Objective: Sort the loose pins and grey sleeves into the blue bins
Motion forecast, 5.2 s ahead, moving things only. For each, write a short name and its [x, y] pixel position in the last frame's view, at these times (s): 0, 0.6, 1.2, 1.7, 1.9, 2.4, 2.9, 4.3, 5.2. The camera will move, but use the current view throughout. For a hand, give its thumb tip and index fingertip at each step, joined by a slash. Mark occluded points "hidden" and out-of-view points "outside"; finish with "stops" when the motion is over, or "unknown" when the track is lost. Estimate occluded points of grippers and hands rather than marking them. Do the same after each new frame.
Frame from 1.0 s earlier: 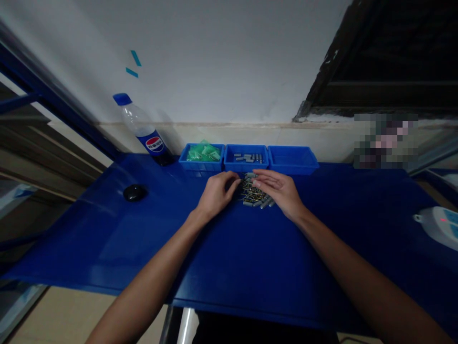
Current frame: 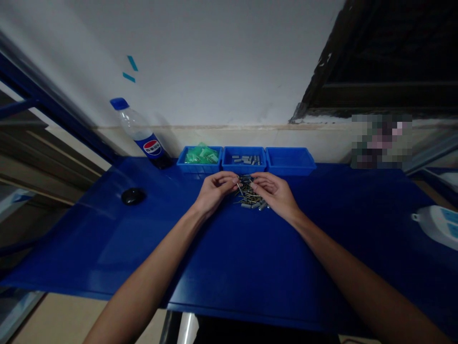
left hand: [241, 180]/[238, 178] [245, 188]/[239, 182] [245, 186]/[237, 177] [246, 188]/[242, 181] [238, 189]/[243, 184] [238, 186]/[240, 181] [248, 188]/[240, 185] [265, 179]/[265, 159] [236, 177]/[242, 178]
right hand: [250, 185]/[251, 177] [252, 184]/[251, 180] [256, 179]/[255, 174] [251, 185]/[249, 184] [267, 172]/[265, 167] [266, 174]/[263, 171] [250, 189]/[250, 182] [268, 175]/[264, 173] [283, 171]/[281, 161]

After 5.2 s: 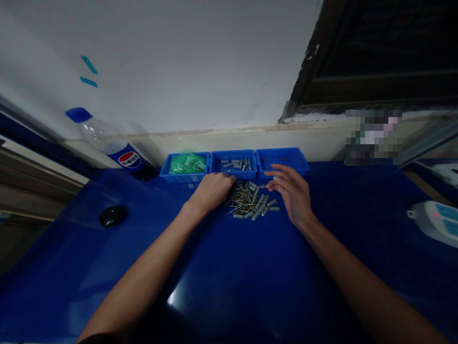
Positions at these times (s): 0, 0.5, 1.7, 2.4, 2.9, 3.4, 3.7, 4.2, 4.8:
thin metal pin: hidden hidden [241, 180] [254, 185] hidden hidden hidden hidden hidden
left hand: [227, 185]/[234, 184] [236, 183]/[239, 184] [237, 183]/[244, 182] [243, 194]/[246, 188] [227, 191]/[233, 193] [246, 184]/[244, 182] [243, 188]/[245, 186] [225, 193]/[237, 189] [249, 183]/[245, 184]
right hand: [275, 177]/[273, 167] [259, 186]/[257, 180] [265, 180]/[264, 173] [259, 185]/[260, 181] [267, 179]/[269, 167] [257, 187]/[255, 182] [259, 187]/[259, 182] [271, 177]/[275, 167] [258, 187]/[255, 181]

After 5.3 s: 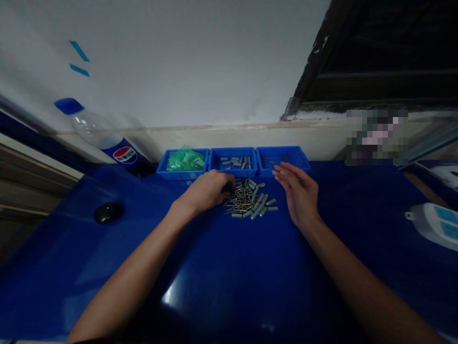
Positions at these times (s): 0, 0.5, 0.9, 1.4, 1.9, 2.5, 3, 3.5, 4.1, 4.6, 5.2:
thin metal pin: hidden hidden [238, 182] [250, 185] hidden hidden hidden hidden hidden hidden hidden
thin metal pin: hidden hidden hidden hidden hidden [247, 184] [267, 165] hidden hidden hidden hidden
left hand: [228, 192]/[234, 188] [223, 191]/[236, 190] [233, 181]/[242, 175] [236, 192]/[243, 186] [223, 191]/[234, 189] [246, 186]/[246, 179] [226, 201]/[230, 193] [229, 188]/[236, 180] [244, 193]/[252, 173] [219, 197]/[228, 195] [233, 183]/[245, 178]
right hand: [280, 171]/[282, 165] [276, 174]/[277, 169] [263, 181]/[261, 173] [258, 187]/[259, 183] [270, 177]/[275, 167] [253, 193]/[251, 183] [277, 174]/[276, 169] [274, 176]/[270, 172] [252, 195]/[250, 190] [279, 172]/[279, 163] [271, 176]/[269, 171]

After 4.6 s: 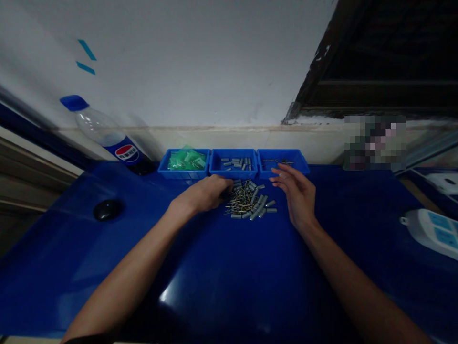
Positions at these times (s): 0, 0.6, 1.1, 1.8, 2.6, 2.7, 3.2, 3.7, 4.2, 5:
thin metal pin: hidden [237, 183] [248, 186] hidden hidden hidden hidden hidden hidden hidden
left hand: [219, 198]/[228, 196] [233, 184]/[245, 179] [244, 189]/[244, 187] [227, 187]/[232, 188] [224, 184]/[231, 184] [227, 183]/[234, 181] [243, 189]/[247, 184] [238, 194]/[242, 186] [224, 188]/[232, 189] [240, 191]/[243, 189]
right hand: [279, 174]/[279, 165] [271, 179]/[269, 174] [254, 192]/[253, 186] [269, 180]/[272, 168] [270, 180]/[268, 173] [269, 180]/[266, 175] [251, 195]/[251, 189] [258, 187]/[259, 180] [264, 184]/[264, 173] [258, 189]/[256, 185]

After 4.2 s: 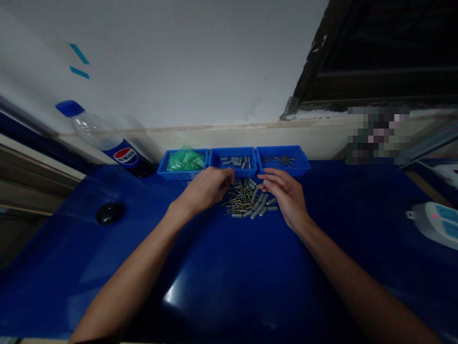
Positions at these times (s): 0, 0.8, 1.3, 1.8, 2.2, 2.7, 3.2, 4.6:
thin metal pin: hidden hidden hidden [246, 186] [250, 188] [263, 173] hidden hidden
left hand: [224, 187]/[232, 187] [239, 189]/[242, 187] [227, 193]/[234, 193] [240, 188]/[244, 184] [242, 191]/[245, 190] [235, 191]/[240, 188] [229, 191]/[235, 191] [230, 186]/[236, 185]
right hand: [264, 181]/[263, 171] [257, 187]/[256, 183] [268, 178]/[270, 167] [260, 185]/[257, 180] [254, 193]/[252, 187] [267, 177]/[268, 172] [273, 174]/[275, 168] [276, 174]/[276, 165]

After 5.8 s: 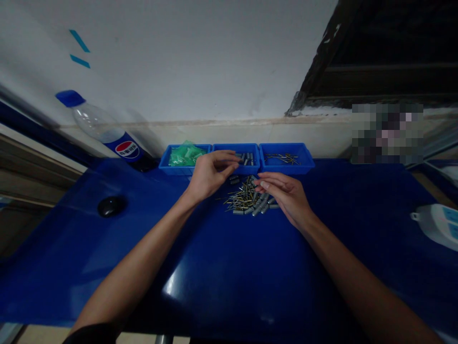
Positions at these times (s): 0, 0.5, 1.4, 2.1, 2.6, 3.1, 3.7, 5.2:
grey sleeve: hidden hidden hidden hidden [243, 183] [238, 160] hidden hidden
left hand: [238, 165]/[240, 160] [232, 182]/[235, 183] [246, 170]/[247, 168] [233, 183]/[242, 184] [242, 185]/[247, 184] [236, 164]/[238, 156] [247, 187]/[254, 187] [245, 179]/[250, 177]
right hand: [260, 183]/[258, 176] [263, 183]/[261, 176] [261, 184]/[257, 171] [261, 184]/[257, 176] [266, 180]/[262, 174] [276, 175]/[273, 173] [268, 185]/[265, 182] [264, 183]/[264, 178]

